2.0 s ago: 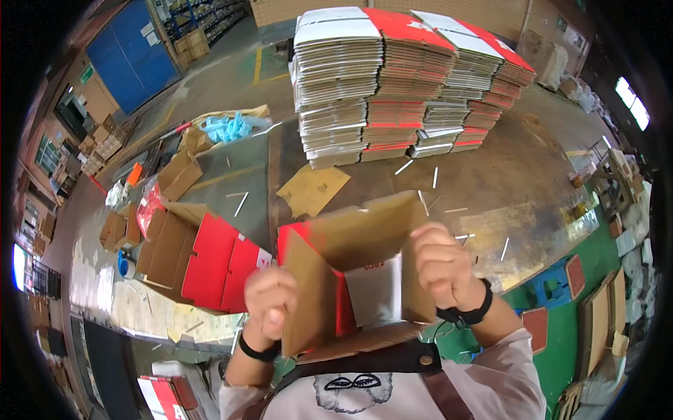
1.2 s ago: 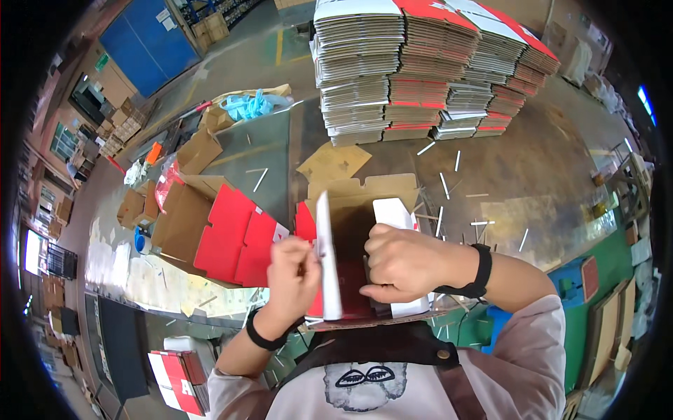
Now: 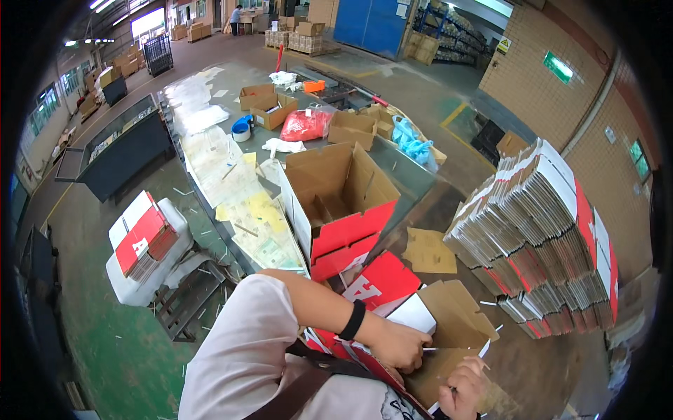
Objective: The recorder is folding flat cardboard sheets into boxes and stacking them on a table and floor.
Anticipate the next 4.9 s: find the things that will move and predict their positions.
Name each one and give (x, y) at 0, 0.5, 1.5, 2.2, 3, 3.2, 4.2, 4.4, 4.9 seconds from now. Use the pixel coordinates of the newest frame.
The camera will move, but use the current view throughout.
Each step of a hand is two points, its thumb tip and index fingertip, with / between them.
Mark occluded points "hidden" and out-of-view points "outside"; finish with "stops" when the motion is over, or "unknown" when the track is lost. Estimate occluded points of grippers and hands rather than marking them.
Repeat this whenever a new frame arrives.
red and white cardboard box: (436, 341) (421, 343) (399, 343) (401, 358) (414, 351) (399, 353) (403, 335) stops
left hand: (388, 389)/(395, 369) (400, 383)/(397, 360) (379, 385)/(400, 390) (377, 378)/(380, 389) (385, 357)/(392, 343) (388, 336)/(378, 329) (361, 308)/(374, 296) (359, 305)/(365, 308) (343, 312)/(365, 301)
right hand: (440, 383)/(446, 382) (410, 392)/(419, 373) (438, 321)/(451, 298) (400, 361)/(413, 335) (427, 393)/(434, 381) (417, 379)/(423, 371) (440, 371)/(442, 353) (433, 365)/(429, 358) (445, 384)/(461, 366)

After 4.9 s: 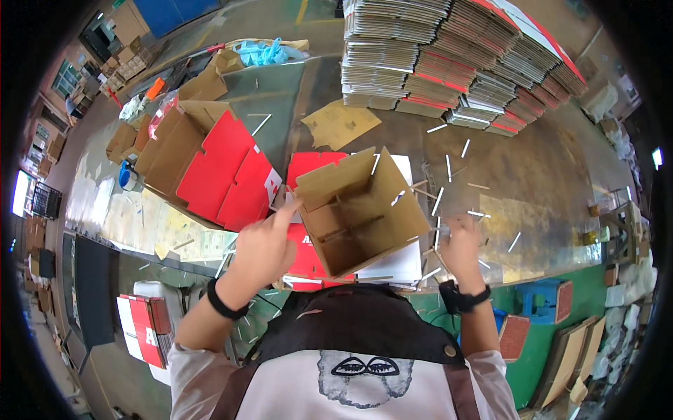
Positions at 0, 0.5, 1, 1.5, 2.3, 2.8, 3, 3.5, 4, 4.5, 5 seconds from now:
red and white cardboard box: (361, 213) (323, 177) (144, 132) (170, 143) stops
red and white cardboard box: (310, 252) (310, 252) (310, 252) (310, 252) (380, 184) (383, 203) (369, 209) (368, 226) (382, 236) (380, 228) (370, 241)
left hand: (284, 242)/(292, 216) (144, 197)/(132, 201) (168, 201)/(155, 197) (199, 235)/(213, 234) (263, 195)/(290, 188) (280, 216)/(299, 225) (342, 219)/(310, 222) (272, 222)/(266, 214) (306, 292)/(329, 256) (377, 272)/(387, 240) (370, 288)/(389, 276)
right hand: (446, 232)/(447, 205) (348, 187)/(360, 186) (133, 175)/(147, 153) (305, 81)/(305, 81) (441, 187)/(465, 168) (431, 241)/(442, 229) (375, 278)/(405, 265) (427, 227)/(442, 207) (420, 275)/(421, 242) (390, 266)/(403, 234) (368, 228)/(356, 185)

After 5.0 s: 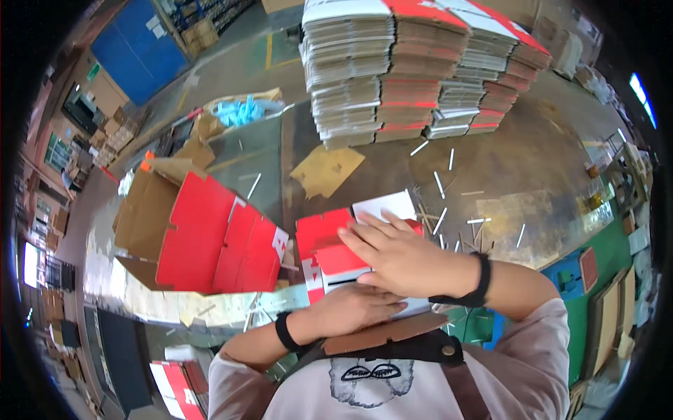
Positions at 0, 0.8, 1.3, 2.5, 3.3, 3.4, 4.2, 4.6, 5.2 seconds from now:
red and white cardboard box: (373, 283) (373, 280) (379, 280) (373, 261) (397, 222) (396, 222) (120, 173) (144, 199) (144, 199)
red and white cardboard box: (342, 220) (342, 220) (342, 220) (342, 220) (342, 220) (342, 220) (342, 220) (342, 220) (381, 238)
left hand: (385, 323)/(400, 308) (341, 355)/(365, 335) (349, 297)/(346, 277) (316, 280)/(319, 277) (277, 308)/(272, 294) (257, 306)/(251, 293) (159, 274)/(145, 257) (236, 337)/(227, 313) (311, 250)/(314, 245)
right hand: (369, 273)/(349, 237) (426, 324)/(403, 295) (414, 296)/(413, 270) (430, 260)/(420, 255) (406, 289)/(402, 264) (411, 279)/(407, 258) (185, 82)/(174, 78) (253, 110)/(242, 85) (439, 220)/(440, 223)

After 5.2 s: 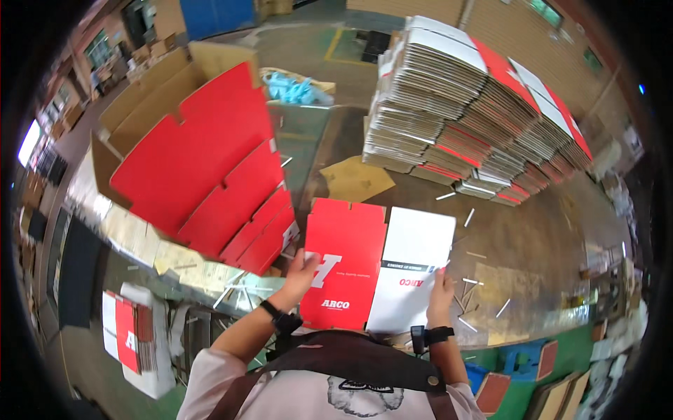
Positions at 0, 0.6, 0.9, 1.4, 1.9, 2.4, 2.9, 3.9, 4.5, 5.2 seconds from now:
red and white cardboard box: (379, 268) (369, 308) (353, 289) (381, 288) (387, 298) (383, 297) (374, 292) (359, 286) (374, 299) (364, 299)
left hand: (312, 255)/(315, 251) (355, 296)/(364, 295) (378, 275)/(349, 263) (369, 297)/(376, 287) (321, 302)/(335, 278) (280, 272)/(276, 264) (357, 324)/(349, 310) (351, 327)/(377, 318) (336, 353)/(353, 345) (326, 300)/(328, 291)
right hand: (437, 271)/(435, 274) (464, 286)/(457, 270) (428, 308)/(437, 309) (442, 289)/(445, 271) (441, 290)/(428, 277) (418, 312)/(409, 296) (368, 330)/(384, 316) (354, 250)/(360, 221) (365, 319)/(356, 291) (383, 317)/(384, 303)

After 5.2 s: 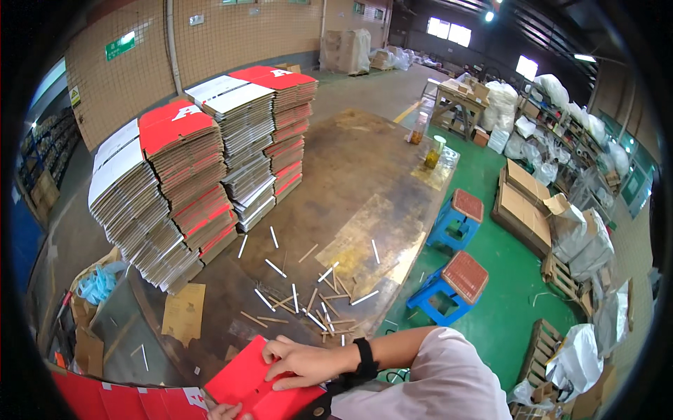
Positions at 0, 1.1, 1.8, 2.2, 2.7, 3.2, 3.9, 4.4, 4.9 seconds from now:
red and white cardboard box: (263, 386) (260, 369) (255, 372) (256, 374) hidden hidden hidden hidden hidden
left hand: (246, 414)/(240, 408) (250, 416)/(228, 402) (233, 413)/(225, 397) outside unknown
right hand: (280, 388)/(271, 377) (296, 343)/(287, 330) (294, 322)/(272, 319) (297, 397)/(267, 387) unknown

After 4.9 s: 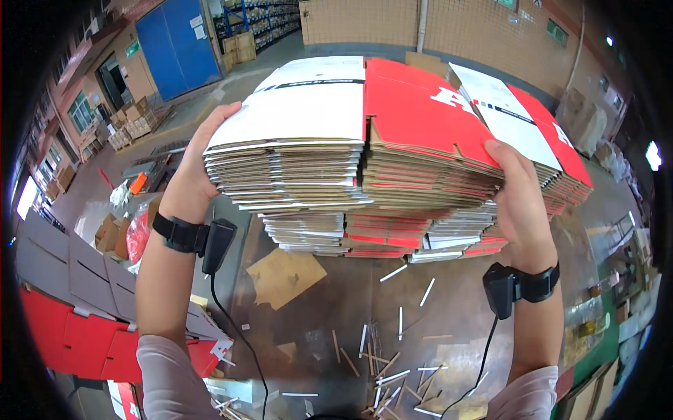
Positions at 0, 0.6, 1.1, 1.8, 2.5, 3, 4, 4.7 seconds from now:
bundle of flat red and white cardboard sheets: (357, 131) (372, 211) (361, 231) (345, 406) (340, 358) (338, 363) (341, 368) (313, 371)
left hand: (236, 105)/(262, 114) (218, 195)/(251, 199) (197, 291)/(222, 232) (250, 401)/(251, 346) (267, 372)/(263, 355) (269, 360)/(273, 352) (285, 365)/(297, 357) (253, 368)/(239, 341)
right hand: (491, 141)/(472, 140) (512, 210)/(481, 206) (517, 299)/(513, 220) (435, 410)/(436, 358) (419, 368)/(417, 361) (403, 370)/(405, 357) (408, 364)/(407, 355) (390, 361)/(398, 352)

